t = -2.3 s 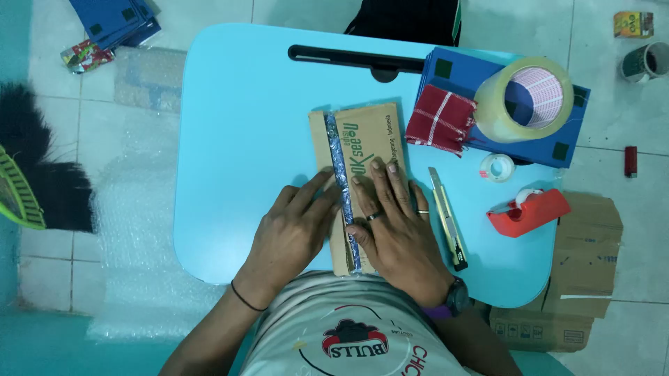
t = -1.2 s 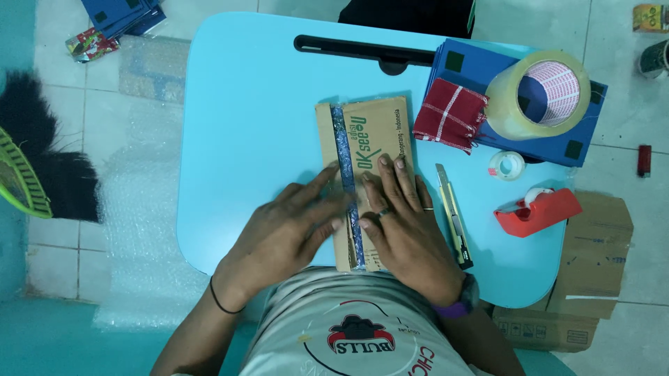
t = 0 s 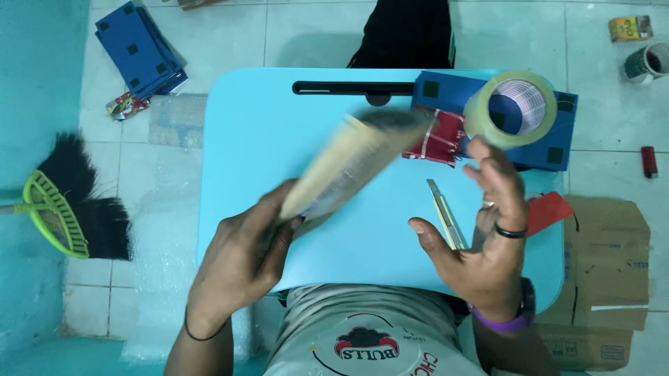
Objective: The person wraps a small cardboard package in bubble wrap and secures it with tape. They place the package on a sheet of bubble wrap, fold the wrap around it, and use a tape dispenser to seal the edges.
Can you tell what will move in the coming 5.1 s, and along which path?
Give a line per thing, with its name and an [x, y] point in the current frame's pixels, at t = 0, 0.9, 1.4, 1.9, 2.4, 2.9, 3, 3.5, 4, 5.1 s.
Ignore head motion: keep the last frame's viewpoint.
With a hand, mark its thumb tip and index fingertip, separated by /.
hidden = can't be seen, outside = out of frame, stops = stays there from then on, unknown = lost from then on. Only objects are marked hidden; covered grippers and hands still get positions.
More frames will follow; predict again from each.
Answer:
flat brown cardboard package: [350, 169] [361, 228] [352, 225] [330, 192] [326, 191] [326, 192] [323, 194] [310, 191] [302, 198] [334, 212]
yellow utility knife: [447, 222] [447, 222] [447, 222] [447, 222] [447, 222] [447, 222] [447, 222] [440, 222] [434, 214] [444, 213]
left hand: [293, 227]/[298, 183] [277, 223]/[291, 194] [266, 210]/[277, 189] [242, 226]/[259, 212] [327, 223]/[324, 184] [343, 218]/[335, 176] [343, 217]/[330, 176] [327, 232]/[310, 167] [310, 231]/[296, 169] [298, 182]/[294, 151]
right hand: [414, 224]/[489, 164] [444, 174]/[447, 199] [436, 169]/[429, 196] [400, 216]/[398, 194] [372, 237]/[368, 210] [351, 253]/[342, 211] [358, 266]/[344, 224] [424, 262]/[432, 225] [413, 255]/[423, 211] [437, 226]/[443, 187]

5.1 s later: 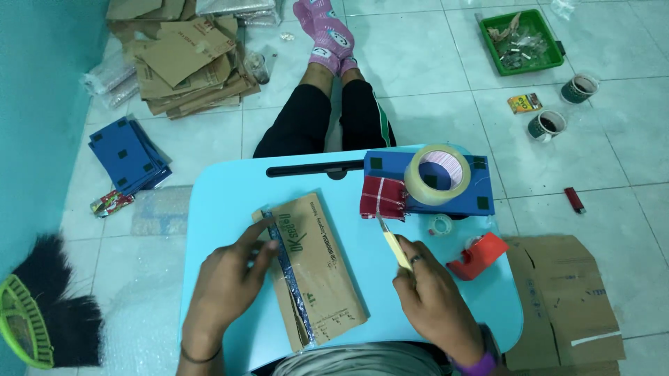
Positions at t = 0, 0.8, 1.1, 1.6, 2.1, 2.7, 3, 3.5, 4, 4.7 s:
yellow utility knife: [399, 256] [360, 228] [356, 232] [357, 233] [355, 233] stops
left hand: [275, 247]/[270, 221] [318, 209]/[329, 205] stops
right hand: [400, 270]/[399, 236] [363, 228]/[348, 222] [355, 243]/[342, 225] [360, 236]/[341, 235] [354, 242]/[339, 232] [358, 240]/[342, 235] [360, 239]/[343, 234] [359, 242]/[342, 233] [352, 252]/[338, 232] [357, 246]/[339, 234]

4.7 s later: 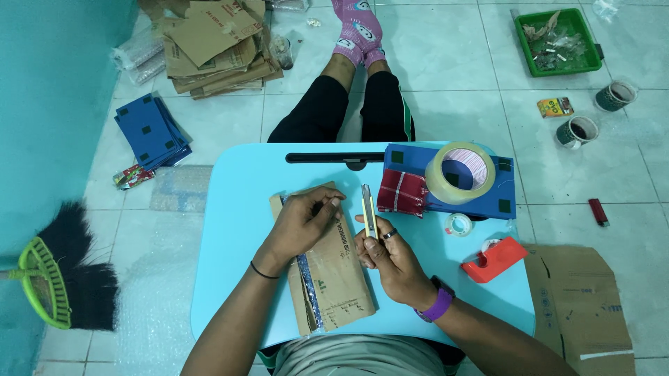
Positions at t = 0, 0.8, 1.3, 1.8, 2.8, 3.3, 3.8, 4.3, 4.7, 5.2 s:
right hand: [370, 238]/[353, 225] [371, 239]/[355, 238] [375, 238]/[359, 240] [371, 242]/[357, 244] [372, 244]/[358, 240] [370, 252]/[356, 238] [374, 254]/[356, 236] [374, 256]/[355, 234] [369, 251]/[360, 224] [369, 246]/[361, 237]

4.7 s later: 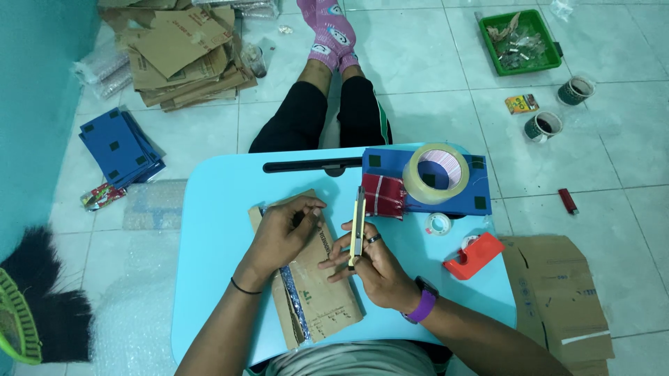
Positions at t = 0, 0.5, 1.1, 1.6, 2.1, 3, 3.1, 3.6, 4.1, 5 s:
yellow utility knife: [358, 229] [357, 229] [346, 238] [345, 234] [345, 236] [346, 235] [344, 238] [351, 232] [351, 227] [372, 264]
left hand: [315, 212]/[325, 205] [317, 212]/[326, 206] [317, 212]/[327, 206] [318, 213]/[327, 207] [317, 212]/[328, 206] [315, 212]/[325, 207] [317, 208]/[326, 206] [315, 209]/[324, 207] [313, 209]/[323, 206] [265, 272]/[253, 256]
right hand: [351, 256]/[340, 230] [350, 252]/[341, 244] [350, 256]/[337, 260] [349, 256]/[341, 264] [349, 256]/[333, 254] [352, 256]/[338, 262] [353, 260]/[337, 265] [357, 246]/[341, 262] [352, 242]/[338, 244] [351, 289]/[359, 250]

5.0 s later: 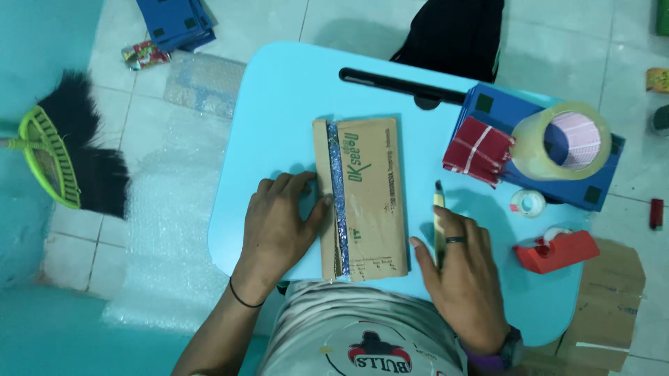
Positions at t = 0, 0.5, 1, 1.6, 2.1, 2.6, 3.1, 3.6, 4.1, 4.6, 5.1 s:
left hand: [324, 200]/[313, 177] [335, 202]/[323, 173] [332, 177]/[321, 172] [373, 237]/[373, 183] [365, 240]/[368, 184] [336, 251]/[357, 208] [334, 244]/[353, 208] [335, 243]/[353, 206] [334, 233]/[338, 194] [339, 203]/[317, 164] [330, 199]/[305, 157]
right hand: [413, 246]/[436, 208] [362, 267]/[368, 224] [362, 265]/[369, 224] [365, 266]/[373, 228] [366, 269]/[370, 227] [366, 268]/[375, 230] [365, 268]/[371, 229] [365, 268]/[373, 227] [364, 272]/[371, 227] [368, 269]/[379, 247] [372, 270]/[377, 232]

